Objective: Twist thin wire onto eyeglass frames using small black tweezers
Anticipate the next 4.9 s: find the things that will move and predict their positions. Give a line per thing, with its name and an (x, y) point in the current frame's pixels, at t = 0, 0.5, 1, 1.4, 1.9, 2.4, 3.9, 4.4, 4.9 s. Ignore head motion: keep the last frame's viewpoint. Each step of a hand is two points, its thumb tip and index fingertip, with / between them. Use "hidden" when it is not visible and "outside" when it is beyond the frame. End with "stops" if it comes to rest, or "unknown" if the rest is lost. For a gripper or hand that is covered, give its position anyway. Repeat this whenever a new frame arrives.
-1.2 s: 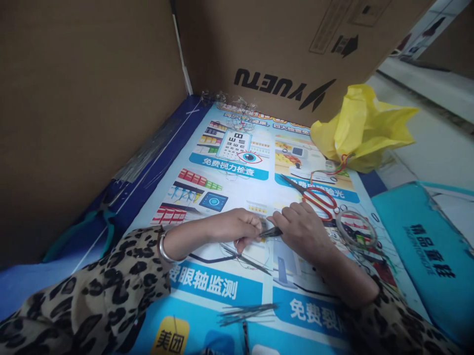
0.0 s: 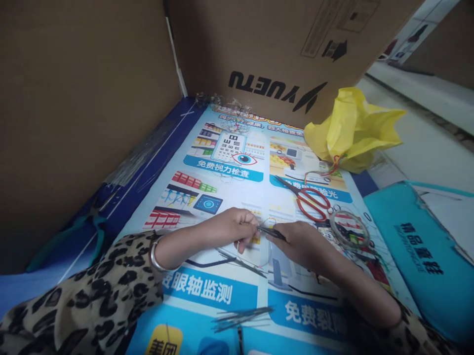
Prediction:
yellow-handled needle-nose pliers: (277, 235) (274, 235) (271, 235) (276, 222) (289, 231) (291, 219) (287, 228) (286, 220) (286, 219)
thin looped wire frame: (257, 230) (257, 235) (256, 238) (258, 221) (253, 216) (258, 222) (260, 223) (259, 225) (259, 228)
left hand: (259, 231)/(258, 238) (261, 234)/(258, 242) (255, 241)/(255, 244) (258, 224)/(254, 231) (248, 206)/(250, 212) (255, 214)/(254, 222) (254, 214)/(255, 222) (259, 223)/(258, 229) (256, 221)/(253, 228)
right hand: (269, 235)/(279, 242) (277, 230)/(276, 234) (276, 225)/(276, 230) (280, 223)/(275, 222) (265, 237)/(276, 233) (270, 225)/(277, 227) (269, 224)/(272, 225) (270, 221)/(266, 213) (271, 222)/(271, 226)

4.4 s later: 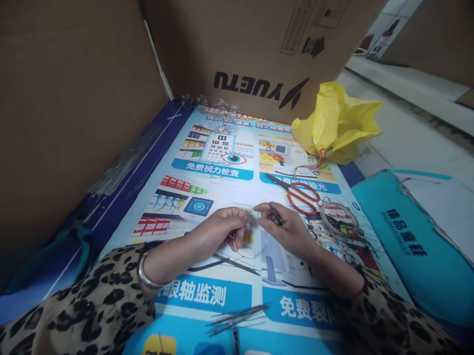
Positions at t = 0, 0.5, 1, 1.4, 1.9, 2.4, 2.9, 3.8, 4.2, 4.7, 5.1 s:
yellow-handled needle-nose pliers: (276, 216) (276, 216) (276, 214) (273, 216) (270, 225) (271, 224) (270, 218) (264, 221) stops
thin looped wire frame: (250, 223) (250, 226) (249, 226) (250, 226) (252, 227) (249, 231) (247, 228) (246, 226) (245, 228) (247, 233) (246, 233)
left hand: (248, 221)/(248, 227) (247, 220)/(243, 227) (246, 219)/(245, 226) (248, 219)/(246, 226) (253, 223)/(250, 218) (251, 216)/(246, 225) (249, 214)/(249, 220) (243, 215)/(247, 216) (242, 215)/(248, 217) (249, 216)/(247, 225) (250, 215)/(248, 223)
right hand: (260, 219)/(257, 211) (261, 219)/(262, 224) (260, 224)/(263, 223) (260, 223)/(263, 229) (257, 227)/(267, 234) (256, 228)/(259, 233) (261, 220)/(265, 224) stops

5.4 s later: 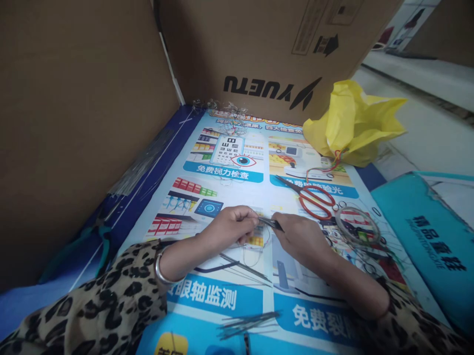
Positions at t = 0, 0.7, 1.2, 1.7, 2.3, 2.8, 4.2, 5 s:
left hand: (259, 221)/(255, 228) (259, 225)/(255, 231) (259, 222)/(256, 228) (258, 223)/(257, 229) (251, 225)/(256, 232) (252, 227)/(253, 235) (253, 222)/(254, 218) (254, 224)/(255, 223)
right hand: (277, 226)/(276, 225) (276, 226)/(276, 227) (275, 226)/(274, 226) (276, 225)/(276, 225) (286, 223)/(283, 226) (290, 224)/(284, 226) (282, 223)/(282, 224) (286, 228)/(283, 228)

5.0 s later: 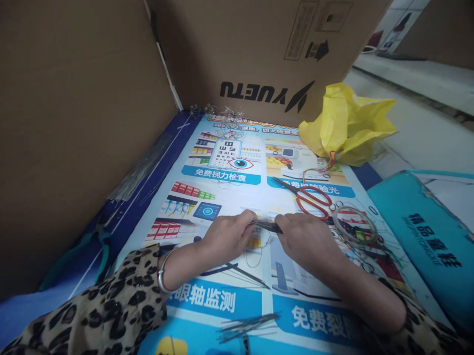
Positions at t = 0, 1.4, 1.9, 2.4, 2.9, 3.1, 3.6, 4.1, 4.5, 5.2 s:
yellow-handled needle-nose pliers: (274, 228) (274, 228) (274, 229) (276, 226) (275, 227) (276, 227) (274, 226) (274, 227) (273, 219) (270, 211)
thin looped wire frame: (256, 238) (255, 238) (254, 238) (255, 235) (255, 236) (255, 236) (254, 236) (254, 236) (244, 230) (239, 228)
left hand: (252, 226)/(252, 225) (251, 227)/(254, 229) (251, 227)/(253, 228) (253, 224)/(252, 226) (251, 225)/(252, 226) (250, 226)/(251, 226) (249, 225)/(251, 225) (253, 226)/(252, 225) (236, 200)/(236, 197) (231, 208)/(234, 207)
right hand: (284, 229)/(281, 229) (285, 229)/(282, 230) (285, 230)/(282, 230) (282, 228)/(282, 231) (286, 229)/(283, 229) (286, 228)/(283, 228) (286, 228)/(283, 228) (285, 228)/(282, 230) (269, 222)/(271, 210) (267, 214)/(267, 208)

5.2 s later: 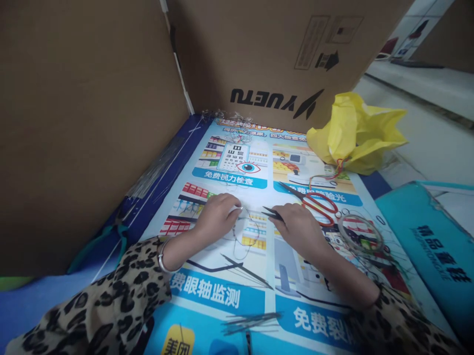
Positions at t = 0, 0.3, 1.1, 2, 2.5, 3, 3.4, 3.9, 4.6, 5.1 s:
yellow-handled needle-nose pliers: (276, 215) (250, 206) (251, 205) (257, 206) (255, 208) (256, 207) (267, 205) (270, 214) stops
thin looped wire frame: (246, 230) (240, 222) (239, 218) (241, 227) stops
left hand: (239, 210)/(241, 209) (238, 211)/(240, 208) (235, 208)/(239, 203) (245, 270)/(242, 268) (248, 270)/(246, 272) (247, 264)/(259, 265) (241, 257)/(249, 260) unknown
right hand: (272, 218)/(273, 212) (249, 212)/(254, 212) (253, 211)/(253, 209) (249, 208)/(255, 210) (249, 209)/(253, 209) (248, 210)/(253, 208) (259, 211)/(264, 201) outside/(181, 349) outside outside

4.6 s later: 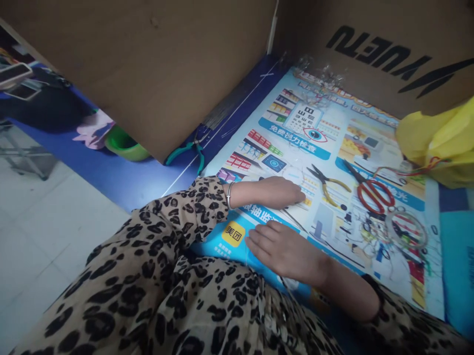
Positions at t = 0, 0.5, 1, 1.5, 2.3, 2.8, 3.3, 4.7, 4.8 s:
yellow-handled needle-nose pliers: (324, 181) (324, 181) (324, 181) (324, 181) (324, 181) (324, 181) (324, 181) (311, 173) (311, 171)
thin looped wire frame: (304, 180) (304, 180) (304, 180) (304, 180) (303, 189) (299, 190) hidden (302, 176) (302, 175)
left hand: (294, 201)/(293, 204) (295, 199)/(294, 202) (300, 191)/(299, 195) (304, 195)/(302, 198) (293, 200)/(292, 202) (293, 190)/(291, 191) unknown
right hand: (257, 251)/(244, 242) (243, 239)/(244, 242) (291, 236)/(291, 237) (287, 240)/(288, 242) (305, 209)/(298, 205) (303, 206)/(299, 206) (309, 205)/(303, 203) (317, 175)/(307, 175) (316, 175)/(307, 174)

